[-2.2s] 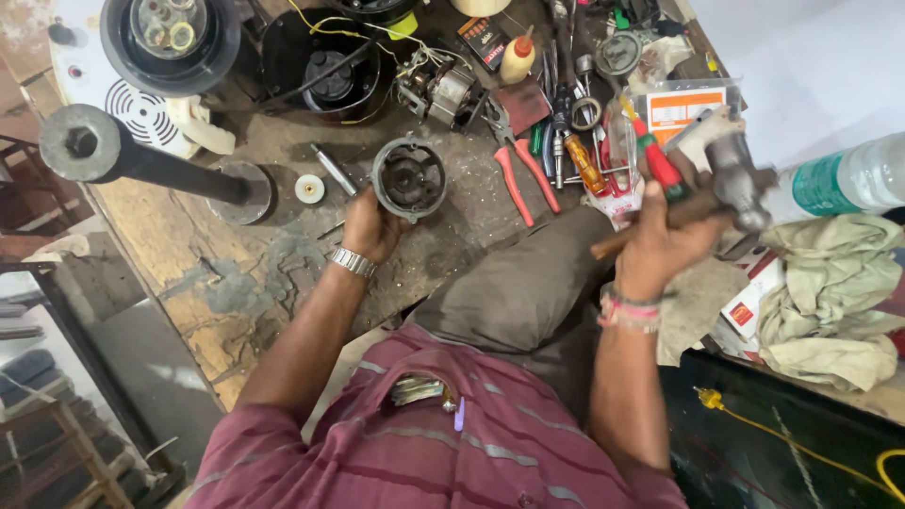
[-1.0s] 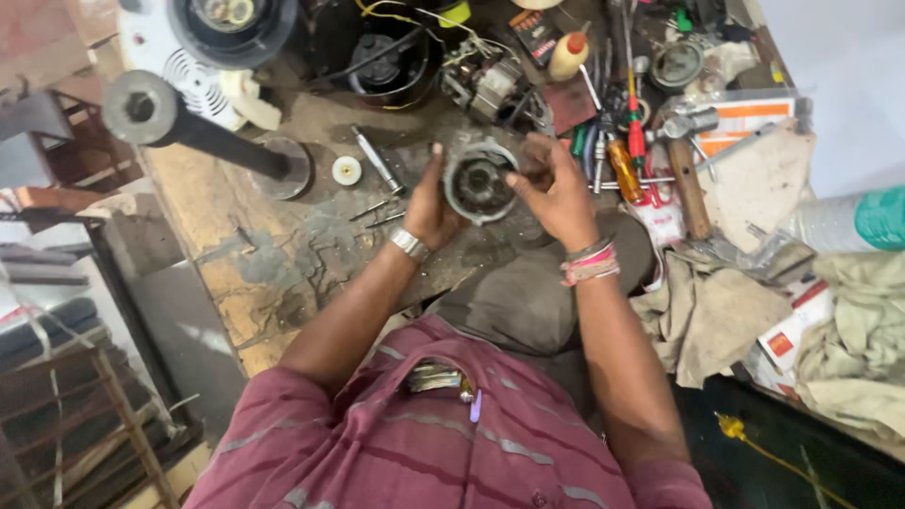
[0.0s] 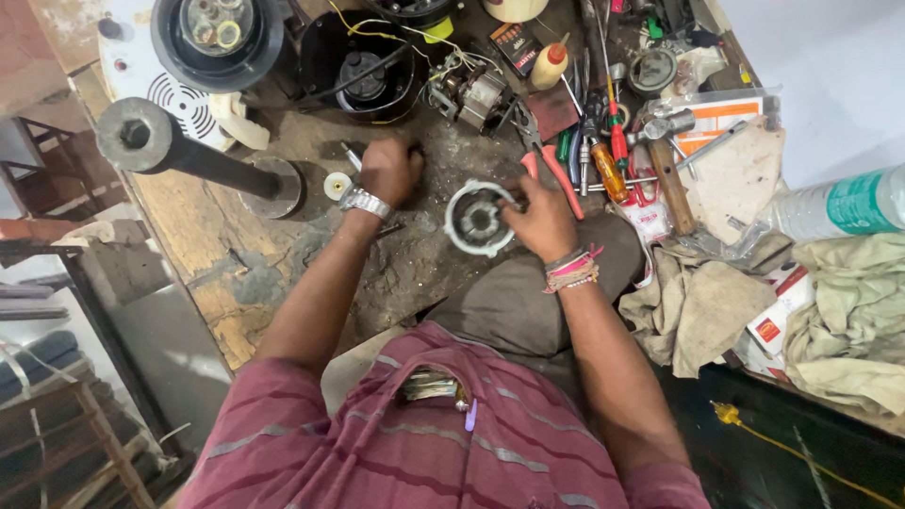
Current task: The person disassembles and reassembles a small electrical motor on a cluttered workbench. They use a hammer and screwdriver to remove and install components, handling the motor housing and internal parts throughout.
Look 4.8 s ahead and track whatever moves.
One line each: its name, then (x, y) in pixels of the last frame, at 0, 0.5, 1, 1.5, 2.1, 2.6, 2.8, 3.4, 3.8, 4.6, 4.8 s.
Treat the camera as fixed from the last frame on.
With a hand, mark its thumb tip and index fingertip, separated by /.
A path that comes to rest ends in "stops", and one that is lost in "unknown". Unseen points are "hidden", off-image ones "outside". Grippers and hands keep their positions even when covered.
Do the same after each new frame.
round metal motor end housing: (481, 218) (446, 247) stops
left hand: (420, 155)/(417, 144) (458, 160)/(460, 152) (435, 156)/(427, 153) (430, 162)/(429, 155) (409, 160)/(410, 139) (390, 159)/(376, 157) (330, 153)/(324, 112) (371, 181)/(381, 174) (443, 168)/(438, 165) (461, 171)/(452, 157) (410, 173)/(402, 149)
right hand: (499, 204)/(506, 187) (504, 185)/(507, 179) (511, 183)/(514, 180) (510, 182)/(514, 176) (505, 188)/(510, 179) (506, 189)/(511, 181) (505, 189)/(509, 183) (502, 192)/(507, 184) stops

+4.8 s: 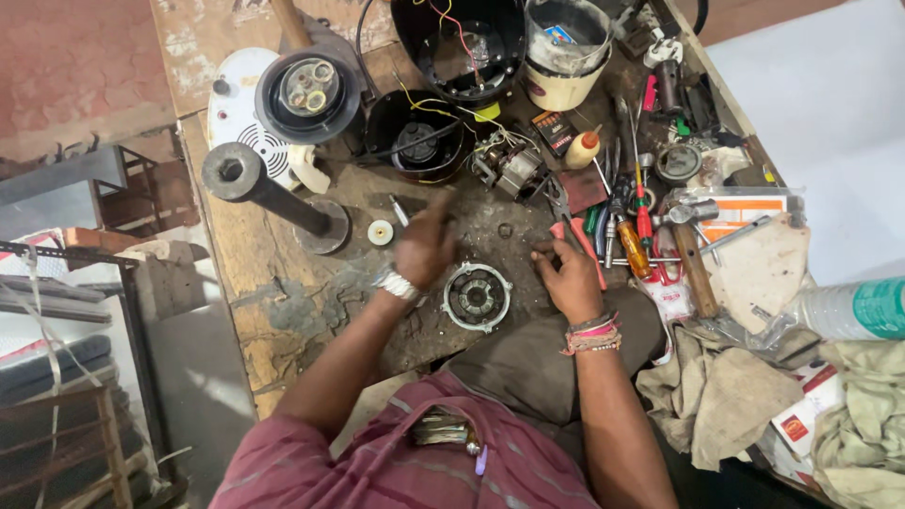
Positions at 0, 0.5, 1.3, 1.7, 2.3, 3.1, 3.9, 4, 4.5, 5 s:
left hand: (456, 225)/(452, 204) (419, 230)/(397, 210) (450, 222)/(439, 205) (470, 227)/(464, 209) (472, 227)/(466, 208) (474, 241)/(470, 221) (504, 270)/(504, 215) (527, 310)/(554, 265) (506, 238)/(480, 172) (494, 216)/(469, 144)

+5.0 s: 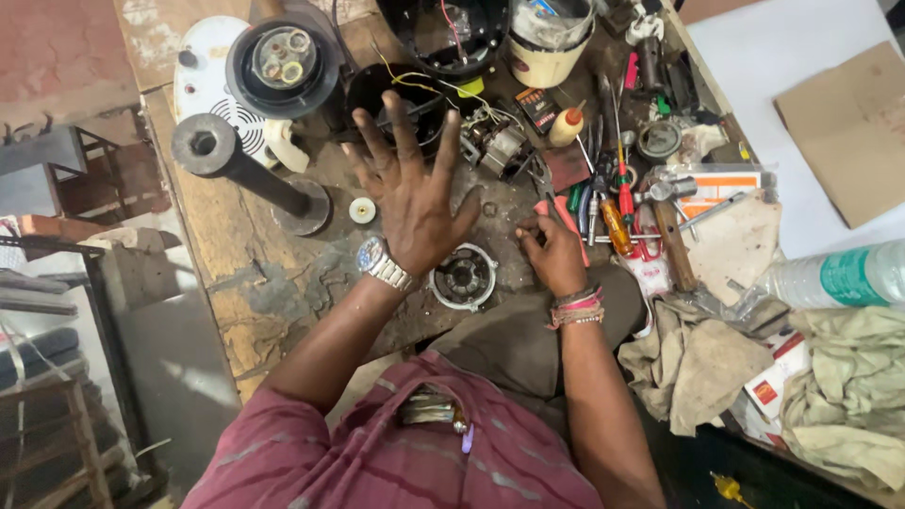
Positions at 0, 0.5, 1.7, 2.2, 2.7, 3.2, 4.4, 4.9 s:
left hand: (479, 195)/(452, 120) (483, 193)/(465, 117) (559, 316)/(584, 279) (558, 304)/(580, 278) (551, 316)/(581, 268) (547, 313)/(576, 272) (494, 233)/(505, 202) (486, 220)/(479, 211)
right hand: (519, 236)/(523, 230) (516, 239)/(520, 231) (526, 237)/(523, 225) (540, 239)/(537, 216) (532, 243)/(537, 217) (526, 245)/(531, 224) (518, 237)/(528, 230) (524, 230)/(530, 223)

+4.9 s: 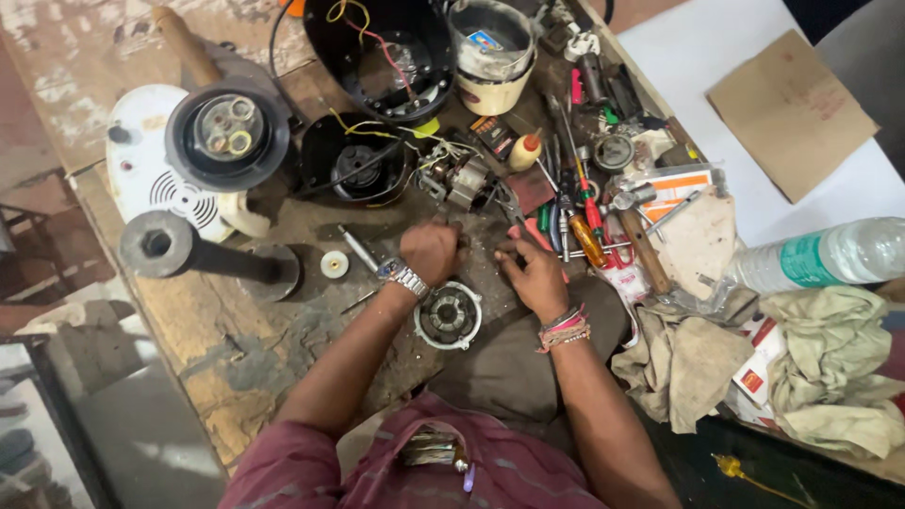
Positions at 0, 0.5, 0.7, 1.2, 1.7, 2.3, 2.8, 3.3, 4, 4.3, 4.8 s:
flanged steel pipe stand: (221, 260) (221, 260) (221, 260) (221, 260) (221, 260) (221, 260) (221, 260) (211, 276) (270, 271) (386, 226) (432, 237)
left hand: (459, 249)/(451, 241) (456, 246)/(453, 245) (459, 246)/(459, 241) (485, 262)/(482, 247) (401, 205)/(368, 157) (379, 97)/(304, 11) (315, 263)/(298, 261) (224, 232)/(173, 232) (311, 223)/(292, 223) (427, 190)/(419, 183) (478, 225)/(466, 196)

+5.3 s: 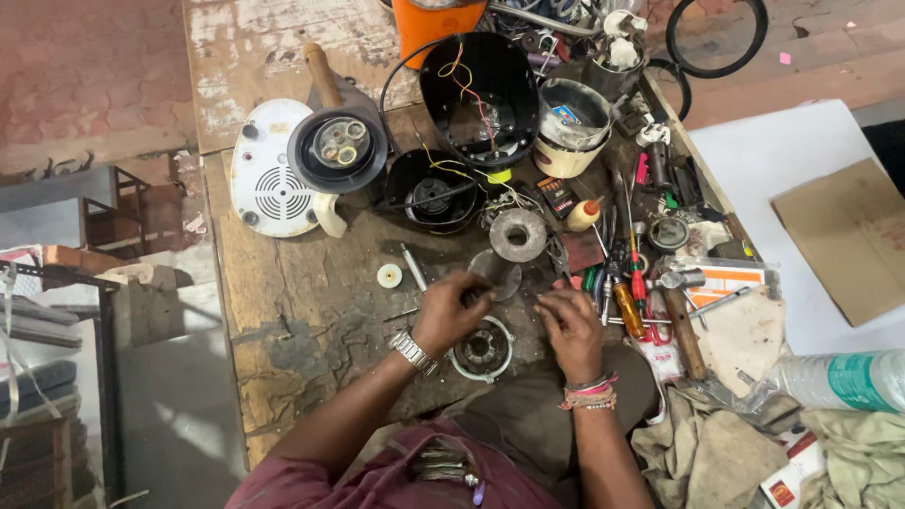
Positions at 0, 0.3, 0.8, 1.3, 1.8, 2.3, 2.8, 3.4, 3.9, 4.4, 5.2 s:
left hand: (495, 300)/(489, 284) (513, 331)/(513, 309) (511, 338)/(515, 320) (512, 330)/(511, 295) (539, 266)/(528, 234) (540, 265)/(525, 236) (539, 264)/(524, 236) (540, 261)/(525, 235) (539, 260)/(531, 227) (536, 258)/(526, 230) (537, 253)/(519, 231)
right hand: (539, 309)/(544, 298) (527, 330)/(528, 317) (520, 335)/(521, 325) (537, 315)/(549, 294) (531, 316)/(535, 304) (528, 321)/(530, 310) stops

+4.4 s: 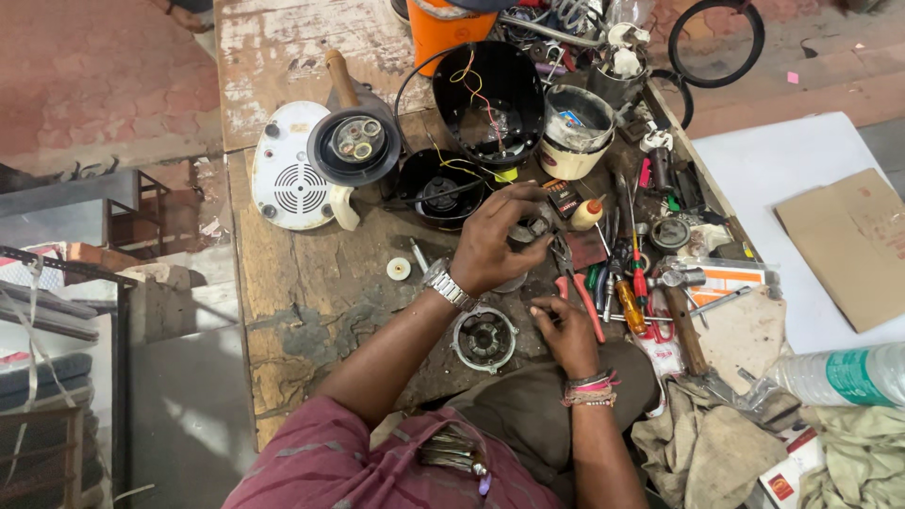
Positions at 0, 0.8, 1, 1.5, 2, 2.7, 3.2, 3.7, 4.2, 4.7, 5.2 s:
right hand: (534, 311)/(537, 301) (532, 311)/(535, 301) (532, 312)/(535, 301) (531, 312)/(533, 302) (561, 295)/(564, 279) (537, 311)/(540, 299) (531, 311)/(534, 297) (539, 309)/(542, 294) (531, 317)/(533, 303) stops

